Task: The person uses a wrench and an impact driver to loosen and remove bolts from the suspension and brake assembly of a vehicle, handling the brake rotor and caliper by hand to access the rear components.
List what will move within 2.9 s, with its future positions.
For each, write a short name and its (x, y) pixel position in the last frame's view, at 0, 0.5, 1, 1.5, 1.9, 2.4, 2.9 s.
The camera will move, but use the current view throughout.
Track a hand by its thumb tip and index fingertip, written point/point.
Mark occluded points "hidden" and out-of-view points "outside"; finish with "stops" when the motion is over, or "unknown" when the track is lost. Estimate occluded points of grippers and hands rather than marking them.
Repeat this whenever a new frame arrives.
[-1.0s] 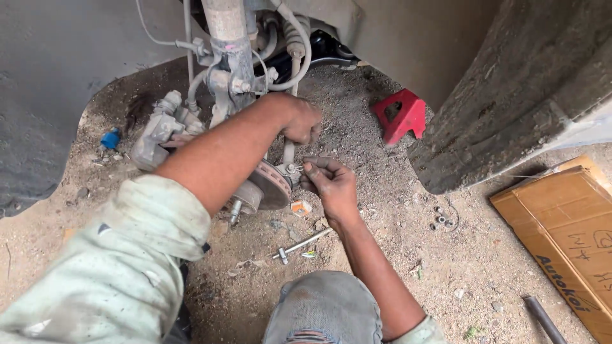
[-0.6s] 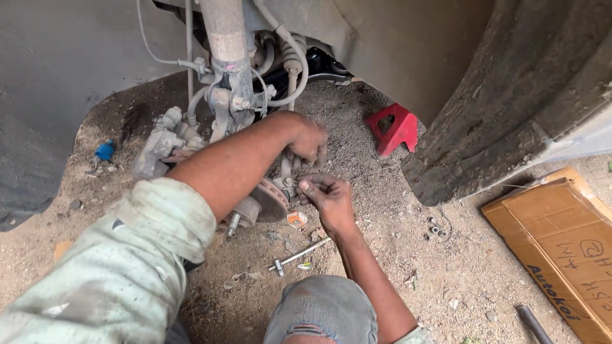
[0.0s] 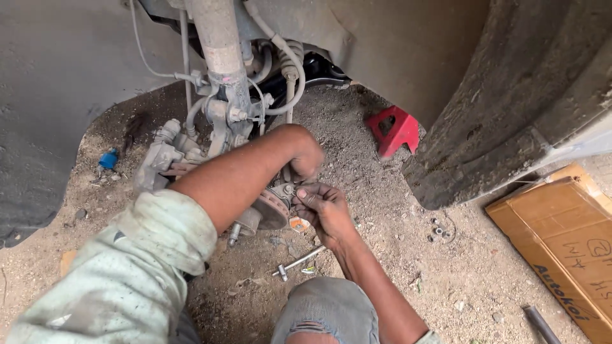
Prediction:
left hand: (299, 178)/(298, 182) (296, 170)/(310, 175) (292, 168)/(303, 171) (293, 164)/(298, 168) (301, 169)/(311, 171) (307, 168)/(315, 163) (98, 46)/(110, 60)
right hand: (301, 191)/(299, 190) (300, 189)/(296, 188) (304, 193)/(299, 180) (307, 194)/(299, 180) (307, 199)/(294, 181) (300, 197)/(304, 192) (290, 160)/(283, 153)

